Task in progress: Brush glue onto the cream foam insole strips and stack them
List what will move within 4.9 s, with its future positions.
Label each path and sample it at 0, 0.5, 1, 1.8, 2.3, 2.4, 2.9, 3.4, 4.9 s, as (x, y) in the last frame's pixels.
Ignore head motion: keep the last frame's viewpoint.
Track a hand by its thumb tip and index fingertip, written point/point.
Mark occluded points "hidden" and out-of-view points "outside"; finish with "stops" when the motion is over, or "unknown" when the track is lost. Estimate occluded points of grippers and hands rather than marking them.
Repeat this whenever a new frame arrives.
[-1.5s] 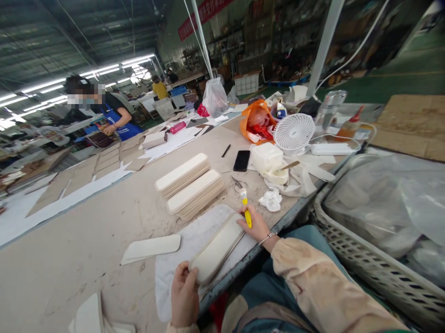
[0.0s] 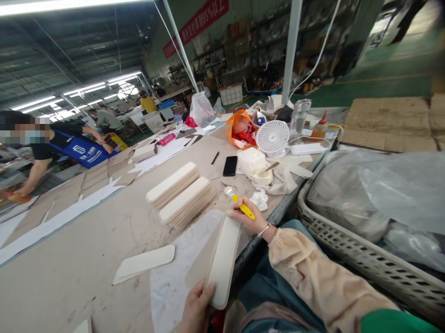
yellow glue brush: (241, 204) (237, 204) (229, 201) (206, 174) (222, 183) (230, 199) (206, 258) (223, 232) (239, 218)
cream foam insole strip: (225, 260) (222, 252) (216, 246) (180, 199) (185, 198) stops
left hand: (215, 282)/(217, 277) (213, 276)/(218, 271) (203, 272)/(211, 263) (157, 212)/(148, 208) (169, 238)/(162, 231) (179, 262)/(178, 254) (193, 295)/(197, 286) (195, 295)/(199, 288) (196, 295)/(200, 290)
right hand: (232, 216)/(240, 208) (228, 210)/(235, 205) (220, 208)/(227, 202) (198, 178)/(203, 175) (215, 188)/(217, 186) (223, 201)/(224, 199) (200, 257)/(204, 264) (218, 230)/(220, 236) (232, 218)/(234, 221)

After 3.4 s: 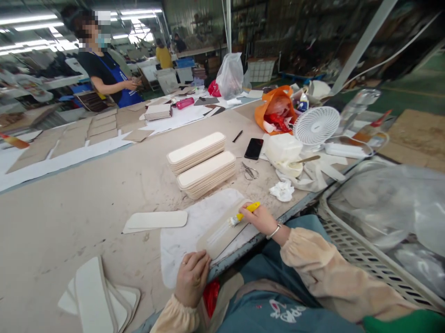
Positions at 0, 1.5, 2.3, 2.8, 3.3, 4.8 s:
yellow glue brush: (245, 212) (266, 202) (237, 227) (274, 198) (280, 195) (257, 204)
cream foam insole strip: (157, 220) (157, 220) (157, 220) (157, 220) (153, 221) (228, 227)
left hand: (207, 261)/(211, 256) (209, 261)/(213, 258) (208, 263)/(213, 260) (191, 234)/(183, 226) (178, 219)/(180, 225) (206, 250)/(207, 255)
right hand: (242, 209)/(241, 215) (260, 201)/(258, 204) (235, 223)/(234, 231) (273, 195)/(270, 200) (278, 192)/(272, 194) (251, 205)/(253, 203)

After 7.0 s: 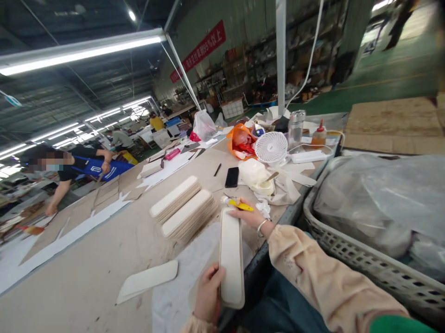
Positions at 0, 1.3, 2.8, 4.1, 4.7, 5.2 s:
yellow glue brush: (240, 205) (239, 202) (206, 189) (204, 277) (232, 236) (202, 318)
cream foam insole strip: (232, 256) (233, 255) (187, 214) (191, 208) stops
left hand: (225, 265)/(229, 266) (235, 281)/(237, 274) (168, 223)/(157, 224) (196, 324)/(199, 313) stops
right hand: (231, 211)/(239, 205) (231, 211)/(237, 205) (195, 199)/(203, 189) (198, 276)/(204, 280) (226, 237)/(227, 236) (198, 325)/(201, 325)

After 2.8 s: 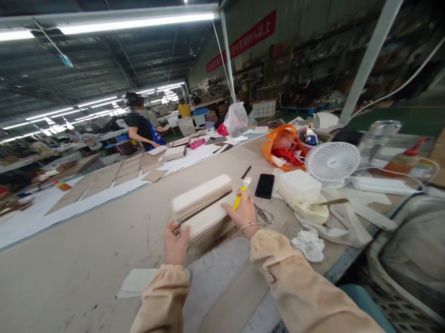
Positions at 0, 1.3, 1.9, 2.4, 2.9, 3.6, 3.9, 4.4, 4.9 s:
yellow glue brush: (240, 196) (228, 321) (271, 272) outside (255, 298) (279, 272) (255, 325) (229, 321) (246, 297)
left hand: (187, 226)/(174, 222) outside outside outside outside outside stops
right hand: (225, 205)/(236, 195) (221, 317)/(226, 323) (263, 273)/(262, 269) outside (249, 295)/(252, 302) (271, 268)/(271, 272) outside (228, 315)/(229, 319) (241, 294)/(241, 300)

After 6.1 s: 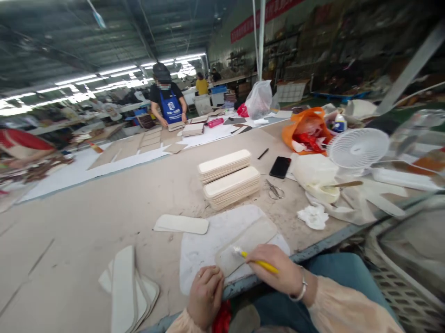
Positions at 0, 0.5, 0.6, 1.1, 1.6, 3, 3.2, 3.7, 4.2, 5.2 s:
yellow glue brush: (256, 260) (295, 213) (299, 215) (298, 215) (301, 214) (276, 221) (276, 222) (274, 223) (273, 224) (278, 220)
cream foam insole strip: (182, 224) (176, 224) (178, 225) (176, 224) (183, 217) (238, 244) (238, 244) (238, 244) stops
left hand: (219, 279)/(225, 276) (208, 231)/(202, 227) (206, 230)/(202, 230) (204, 229)/(200, 232) (193, 219)/(194, 221) (217, 261)/(210, 253) (220, 263)/(211, 256) stops
right hand: (253, 263)/(247, 262) (294, 210)/(290, 209) (293, 210)/(289, 210) (292, 211)/(288, 210) (297, 211)/(289, 210) (267, 226)/(271, 220) (268, 226)/(271, 221) (267, 227)/(270, 222) (265, 229)/(269, 223) (267, 230)/(274, 219)

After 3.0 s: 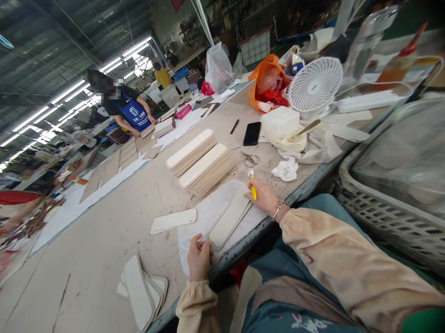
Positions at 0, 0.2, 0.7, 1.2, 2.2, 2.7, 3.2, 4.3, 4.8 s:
yellow glue brush: (253, 188) (253, 189) (253, 190) (251, 191) (255, 186) (255, 188) (254, 189) (257, 184) (265, 179)
cream foam insole strip: (230, 219) (230, 219) (228, 219) (228, 220) (228, 220) (229, 221) (233, 220) (238, 223) (246, 208)
left hand: (209, 240)/(203, 236) (212, 241)/(204, 238) (214, 241)/(207, 238) (213, 242)/(207, 238) (214, 241)/(206, 237) (215, 241)/(208, 238) (218, 230)/(212, 220) (236, 218)/(232, 220) (241, 202)/(235, 206)
right hand: (247, 195)/(249, 189) (247, 195)/(249, 189) (247, 196)/(248, 190) (246, 198)/(248, 192) (248, 199)/(251, 187) (249, 201)/(251, 189) (250, 203)/(250, 191) (251, 196)/(254, 188) (253, 184)/(264, 180)

